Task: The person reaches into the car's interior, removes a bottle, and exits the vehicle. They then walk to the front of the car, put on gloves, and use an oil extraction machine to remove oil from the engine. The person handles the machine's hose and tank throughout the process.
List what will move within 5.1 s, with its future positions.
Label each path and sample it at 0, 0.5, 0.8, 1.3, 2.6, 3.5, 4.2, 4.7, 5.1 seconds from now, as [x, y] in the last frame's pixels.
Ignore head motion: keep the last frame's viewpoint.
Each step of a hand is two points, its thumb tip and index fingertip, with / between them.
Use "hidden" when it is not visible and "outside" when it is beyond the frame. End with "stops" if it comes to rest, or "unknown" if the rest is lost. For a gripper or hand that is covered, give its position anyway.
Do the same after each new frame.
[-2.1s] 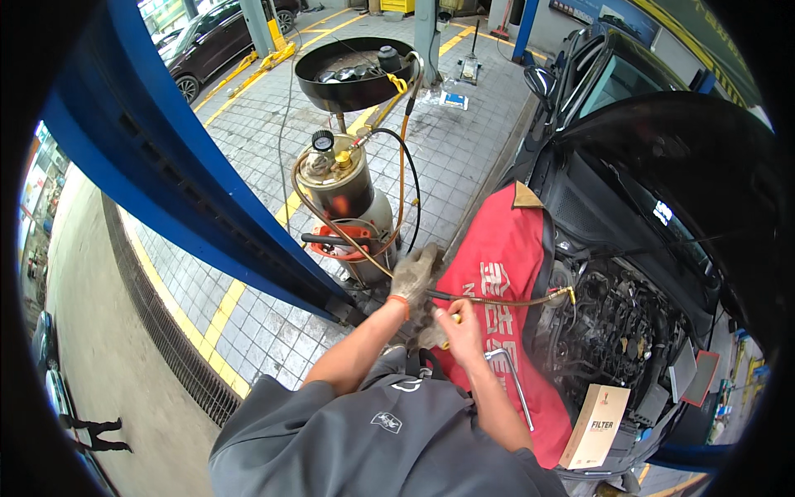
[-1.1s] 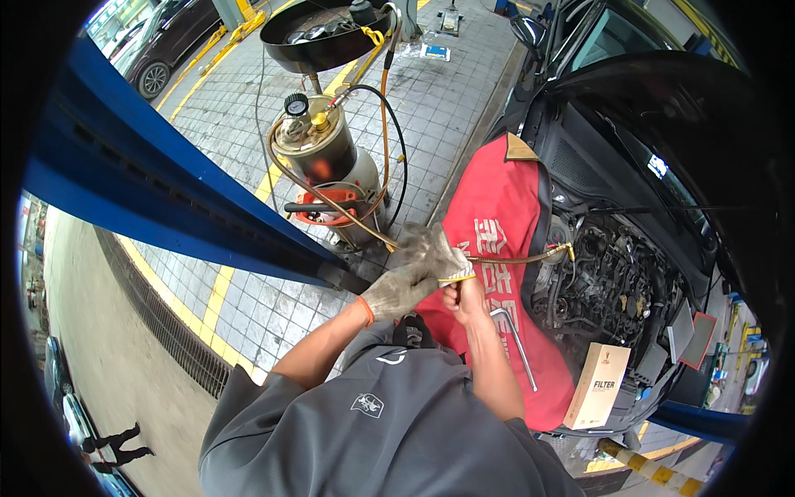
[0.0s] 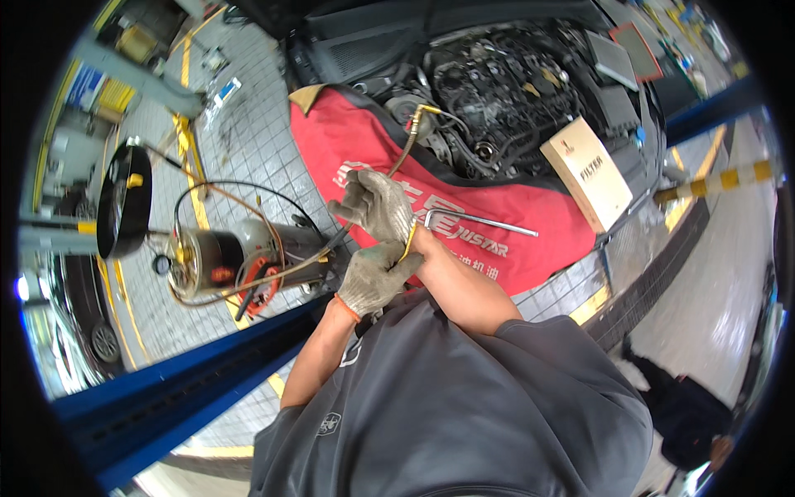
brown oil extractor hose with valve: [333, 244] [327, 225] [328, 208] [326, 224] [312, 218] [303, 219] [302, 206] [317, 203] [310, 210]
thin suction probe tube with brass fitting: [457, 121] [461, 121] [450, 127] [451, 129] [439, 136] [432, 140] [445, 128] [448, 123] [433, 119]
left hand: [418, 261]/[407, 262] [423, 145]/[412, 139] [429, 121]/[425, 111] [436, 121]/[424, 118] [448, 124]/[436, 124] [454, 129]/[441, 127] [436, 114]/[427, 115] stops
right hand: [366, 174]/[348, 172] [485, 189]/[450, 193] [491, 206]/[461, 208] [461, 147]/[467, 149] [448, 136]/[452, 135] [431, 148]/[436, 148] [440, 145]/[449, 146] [452, 139]/[462, 140] [448, 132]/[449, 130]

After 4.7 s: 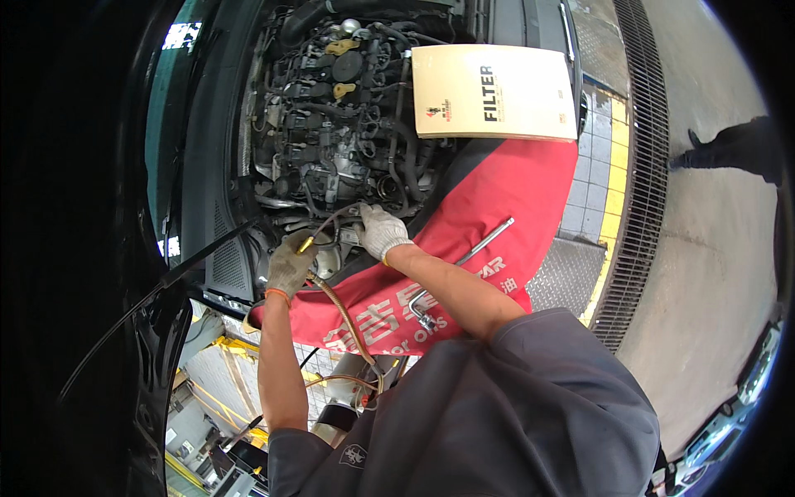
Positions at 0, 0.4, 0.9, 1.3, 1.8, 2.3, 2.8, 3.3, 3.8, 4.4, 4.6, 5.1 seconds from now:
brown oil extractor hose with valve: [350, 326] [354, 338] [367, 309] [373, 317] [372, 303] [372, 305] [369, 299] [373, 319] [374, 322] [370, 314] stops
thin suction probe tube with brass fitting: [337, 215] [326, 224] [344, 219] [347, 217] [353, 209] stops
left hand: [313, 247]/[308, 236] [315, 241]/[311, 234] [336, 243]/[335, 235] [333, 248]/[336, 245] [337, 245]/[339, 240] [338, 244]/[339, 241] [336, 243]/[338, 240] [336, 245]/[341, 245] [334, 243]/[337, 238] stops
right hand: [356, 225]/[363, 208] [347, 216]/[347, 211] [354, 205]/[355, 205] [363, 209]/[362, 203] [372, 217]/[372, 205] [383, 233]/[385, 221] [412, 244]/[423, 236] [435, 254]/[447, 254] [435, 251]/[449, 255] [432, 250]/[441, 252] stops

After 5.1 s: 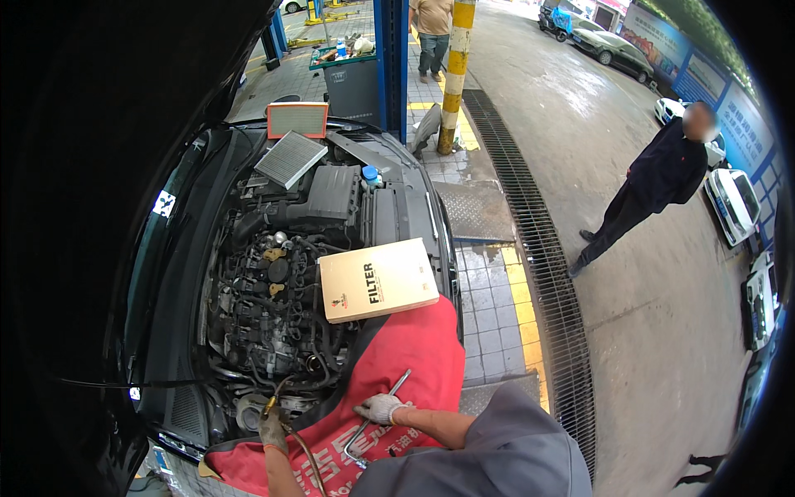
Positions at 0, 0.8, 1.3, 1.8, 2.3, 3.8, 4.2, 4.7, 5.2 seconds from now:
brown oil extractor hose with valve: [312, 462] [308, 462] [308, 462] [307, 460] [309, 461] [309, 464] [309, 464] [320, 462] outside
left hand: [273, 406]/[277, 407] [270, 404]/[275, 409] [270, 404]/[274, 407] [270, 404]/[273, 405] [271, 405]/[275, 407] [269, 402]/[273, 407] [269, 402]/[274, 408] [284, 407]/[290, 410] [297, 391]/[294, 390]
right hand: [354, 409]/[365, 411] [352, 408]/[363, 411] [353, 408]/[363, 411] [353, 408]/[363, 411] [353, 408]/[363, 410] [352, 409]/[362, 411] [352, 408]/[362, 410] [358, 406]/[372, 409] [354, 392]/[372, 400]

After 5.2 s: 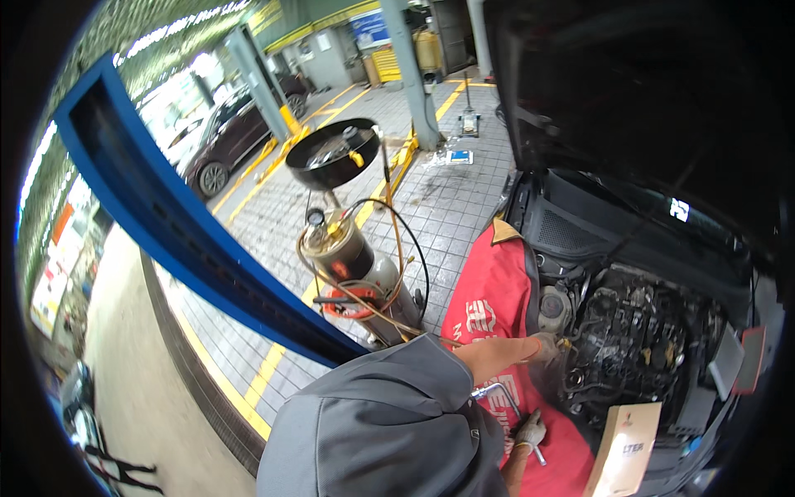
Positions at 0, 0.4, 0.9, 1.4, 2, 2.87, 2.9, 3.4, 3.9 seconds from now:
brown oil extractor hose with valve: [404, 327] [427, 336] [426, 338] [435, 348] [439, 352] [435, 353] [436, 354] [443, 305] [395, 309]
thin suction probe tube with brass fitting: [569, 357] [574, 358] [580, 361] [589, 354] [600, 355] [592, 357] [593, 356] [621, 328] [598, 312]
left hand: [557, 354]/[556, 349] [559, 353]/[557, 351] [564, 347]/[564, 351] [574, 346]/[573, 348] [584, 350]/[582, 353] [579, 348]/[577, 352] [581, 348]/[578, 353] [597, 306]/[597, 301] [578, 282]/[574, 274]
right hand: [541, 407]/[526, 419] [544, 402]/[533, 412] [580, 364]/[582, 367] [581, 353]/[592, 356] [598, 352]/[593, 357] [586, 360]/[586, 362] [587, 361]/[588, 363] [612, 339]/[620, 339] [590, 321]/[596, 327]

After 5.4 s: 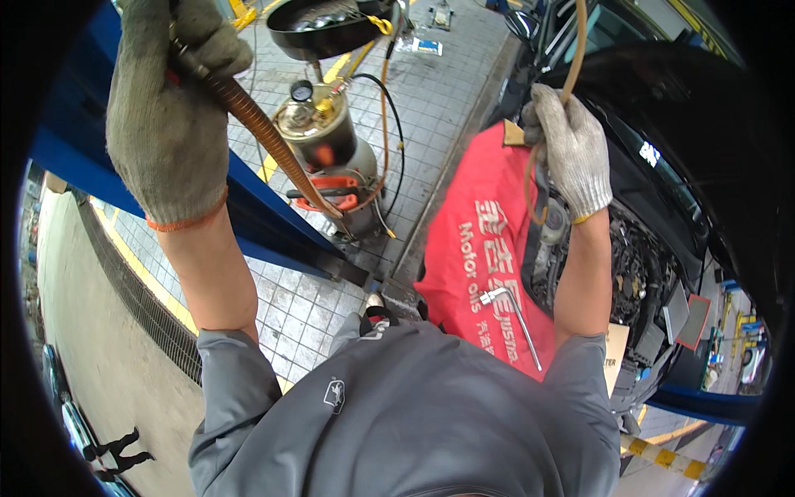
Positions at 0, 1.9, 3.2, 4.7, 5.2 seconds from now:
brown oil extractor hose with valve: [286, 159] [200, 109] [159, 17] hidden [195, 21]
thin suction probe tube with brass fitting: [571, 81] [217, 86] hidden hidden hidden

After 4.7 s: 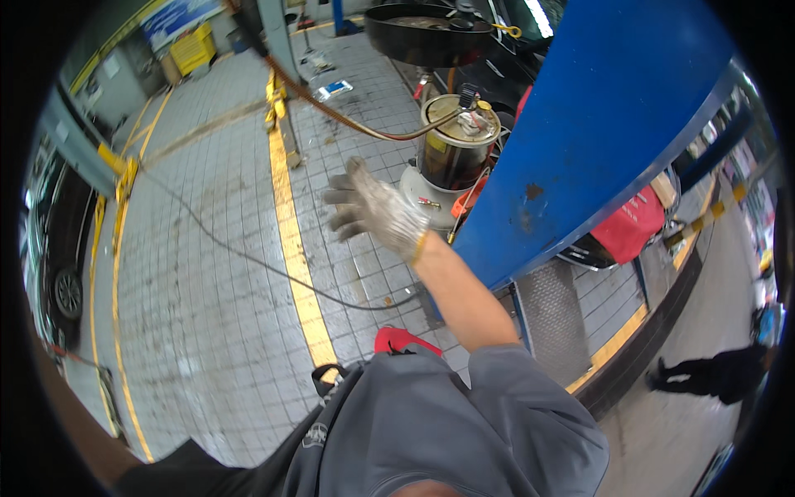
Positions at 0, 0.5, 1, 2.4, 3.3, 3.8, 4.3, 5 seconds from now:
brown oil extractor hose with valve: hidden outside [308, 9] [338, 120] [360, 126] [370, 98] [375, 105] [405, 94]
thin suction probe tube with brass fitting: hidden hidden [272, 5] [390, 99] [324, 172] [368, 148] [375, 151] [433, 167]
right hand: [353, 151]/[337, 174] [384, 7]/[363, 13] [519, 11]/[505, 9] [314, 170]/[331, 169] [358, 158]/[369, 164] [352, 141]/[366, 134] [365, 142]/[380, 146] [416, 150]/[433, 156]

